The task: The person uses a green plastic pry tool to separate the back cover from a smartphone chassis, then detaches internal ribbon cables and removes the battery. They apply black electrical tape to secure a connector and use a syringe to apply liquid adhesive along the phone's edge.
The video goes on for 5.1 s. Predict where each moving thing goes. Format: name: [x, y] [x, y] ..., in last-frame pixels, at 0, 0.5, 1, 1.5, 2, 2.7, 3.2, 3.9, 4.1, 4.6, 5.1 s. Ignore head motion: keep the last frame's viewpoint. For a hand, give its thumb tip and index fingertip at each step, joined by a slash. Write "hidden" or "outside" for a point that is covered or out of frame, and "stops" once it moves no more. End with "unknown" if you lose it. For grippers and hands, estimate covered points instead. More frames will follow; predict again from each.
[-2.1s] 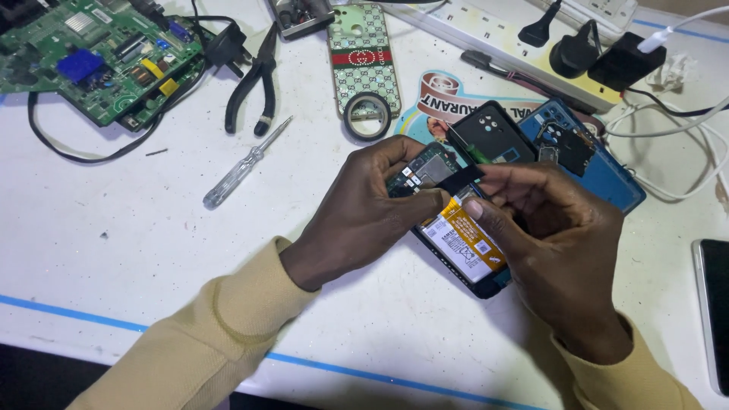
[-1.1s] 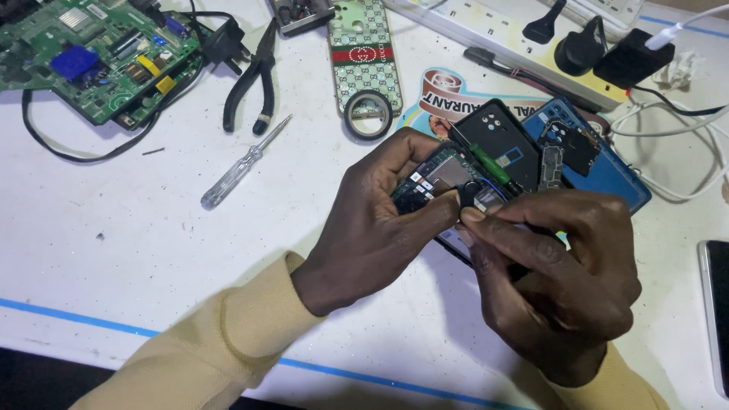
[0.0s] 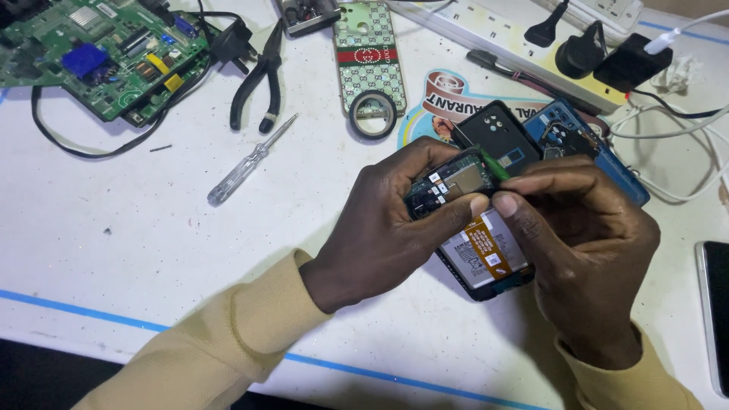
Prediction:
opened smartphone chassis with battery: [472, 224] [460, 233] [431, 233] [428, 233] [469, 252] stops
roll of black electrical tape: [372, 114] [372, 114] [372, 114] [380, 112] [500, 167] [498, 191] [472, 169] [473, 188] [491, 181] [500, 181] [479, 186]
short strip of black tape: [492, 192] [477, 190] [439, 181] [438, 186] hidden hidden hidden hidden hidden hidden hidden
left hand: [483, 201]/[475, 180] [471, 199]/[472, 169] [428, 190]/[413, 166] [380, 143]/[378, 125] [479, 197]/[480, 185] [465, 213]/[477, 207] [432, 153]/[441, 165] [465, 163]/[491, 154] [480, 198]/[505, 138] [486, 201]/[490, 191] [464, 161]/[470, 177]
right hand: [502, 197]/[520, 187] [487, 195]/[500, 177] [414, 269]/[453, 215] [430, 263]/[456, 223] [508, 197]/[526, 143] [508, 205]/[529, 162] [490, 212]/[510, 152] [483, 206]/[494, 165] [524, 192]/[511, 156] [520, 198]/[536, 161] [493, 211]/[509, 202]

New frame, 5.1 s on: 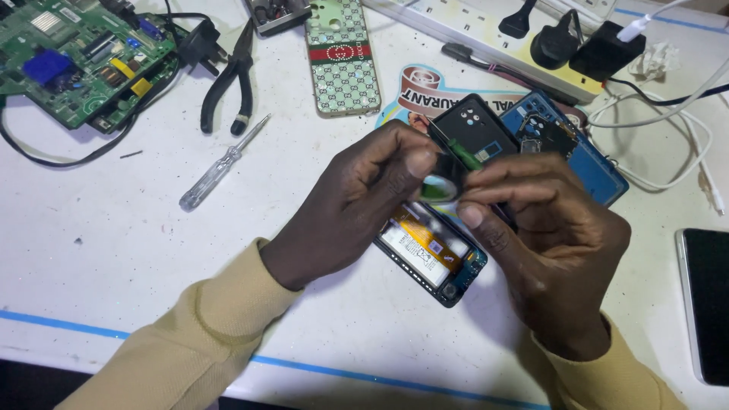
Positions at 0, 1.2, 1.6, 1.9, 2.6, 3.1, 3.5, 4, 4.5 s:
roll of black electrical tape: [436, 182] [422, 222] [416, 216] [422, 217] [419, 208] [465, 182] [441, 176] [454, 174] [445, 183]
left hand: [424, 157]/[434, 174] [441, 182]/[411, 217] [431, 170]/[410, 205] [435, 166]/[419, 208] [425, 157]/[451, 176] [466, 216]/[460, 201] [456, 201]/[450, 199] [467, 207]/[465, 204] [473, 207]/[465, 208]
right hand: [461, 206]/[475, 197] [457, 229]/[468, 226] [450, 219]/[456, 208] [449, 227]/[467, 217] [457, 212]/[462, 197] [503, 182]/[517, 189] [498, 205]/[506, 200] [486, 190]/[525, 164] [478, 186]/[491, 179]

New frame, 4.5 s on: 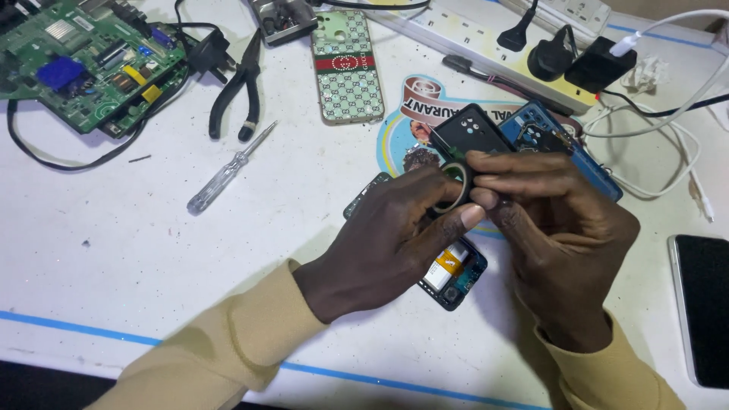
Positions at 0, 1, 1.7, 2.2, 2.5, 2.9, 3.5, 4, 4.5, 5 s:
roll of black electrical tape: [450, 188] [426, 129] [331, 146] stops
small piece of black tape: hidden [486, 156] [456, 169] [441, 182] [424, 192] [401, 193] [395, 211] [392, 208] stops
left hand: [475, 212]/[466, 213] [433, 169]/[438, 144] [443, 169]/[417, 187] [430, 181]/[428, 188] [414, 199]/[416, 176] [391, 199]/[400, 184] [374, 202]/[374, 197] [369, 213]/[375, 218] [373, 209]/[369, 217] [381, 209]/[370, 215]
right hand: [479, 192]/[492, 185] [496, 158]/[495, 159] [462, 178]/[444, 173] [452, 185]/[457, 182] [438, 190]/[440, 188] [408, 197]/[412, 177] [410, 207]/[415, 206] [399, 199]/[406, 206] [396, 202]/[404, 198] [398, 204]/[403, 200]

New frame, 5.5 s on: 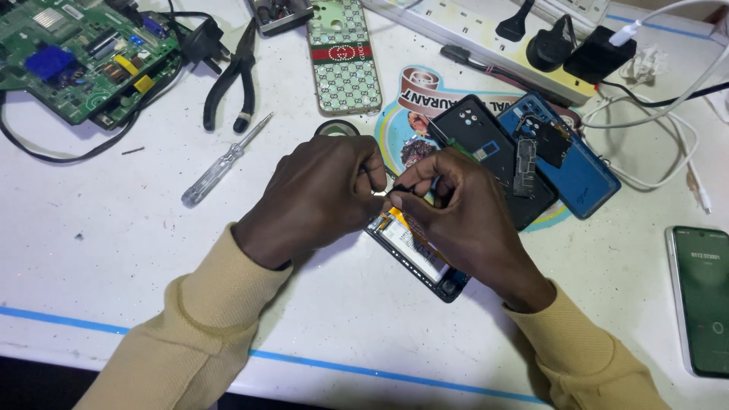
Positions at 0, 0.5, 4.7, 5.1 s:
white smartphone with round camera: [702, 302] [702, 302] [680, 316] [609, 309]
left hand: [372, 202]/[374, 190] [381, 206]/[374, 169] [403, 190]/[377, 168] [402, 195]/[379, 168]
right hand: [394, 198]/[401, 188] [432, 195]/[440, 178] [692, 343]/[696, 321] [576, 353]/[579, 340]

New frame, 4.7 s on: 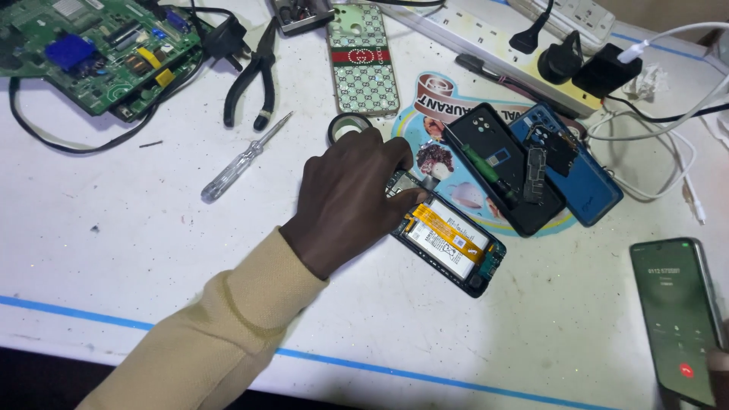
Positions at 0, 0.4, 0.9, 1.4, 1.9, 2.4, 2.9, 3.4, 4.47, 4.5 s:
opened smartphone chassis with battery: [442, 232] [443, 235] [442, 234] [469, 214] [471, 192] [490, 245] [479, 256] [493, 253] [503, 250] [505, 249]
small piece of black tape: [423, 196] [422, 197] [426, 195] [454, 166] [479, 157] [509, 207] [502, 217] [507, 218] hidden hidden
white smartphone with round camera: [679, 322] [616, 315] [664, 296] stops
left hand: [423, 194]/[399, 172] [422, 199]/[401, 172] [416, 183]/[402, 173] [433, 133]/[421, 109] [466, 161]/[454, 149] [508, 208]/[494, 195] [499, 218]/[472, 210] [506, 219]/[494, 206] [535, 254]/[519, 209] [536, 253]/[522, 209]
right hand: [692, 348]/[694, 327] [583, 356]/[586, 344] [443, 303]/[479, 234] [465, 252]/[498, 201] [492, 226]/[534, 179] [520, 215]/[522, 209] [520, 225]/[515, 215] [523, 230]/[517, 220] [533, 239]/[532, 227] [534, 238]/[533, 228]

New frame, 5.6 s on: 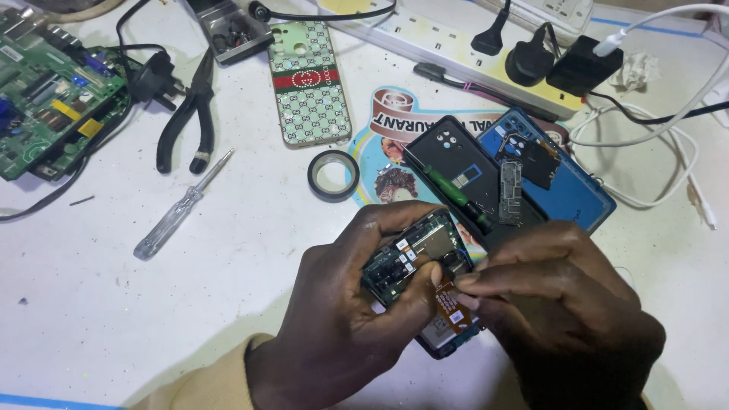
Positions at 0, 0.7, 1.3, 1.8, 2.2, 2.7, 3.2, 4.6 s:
opened smartphone chassis with battery: [433, 287] [433, 292] [439, 300] [432, 314] [419, 317] [427, 324] [406, 327] [411, 318]
small piece of black tape: [458, 271] [456, 269] [455, 252] [458, 259] [441, 262] [425, 266] [411, 270] [388, 261]
soldering iron with clear handle: [248, 5] [248, 5] [248, 5] [248, 5] [248, 5] outside outside [544, 244]
left hand: [433, 271]/[431, 220] [435, 271]/[457, 250] [449, 259]/[449, 259] [445, 256]/[447, 248] [428, 263]/[436, 240] [416, 267]/[433, 260] [389, 278]/[410, 255] [379, 258]/[385, 258]
right hand: [459, 288]/[470, 276] [465, 289]/[481, 271] [462, 258]/[469, 253] [478, 180]/[478, 175] [201, 26]/outside outside outside [542, 272]/[541, 257]

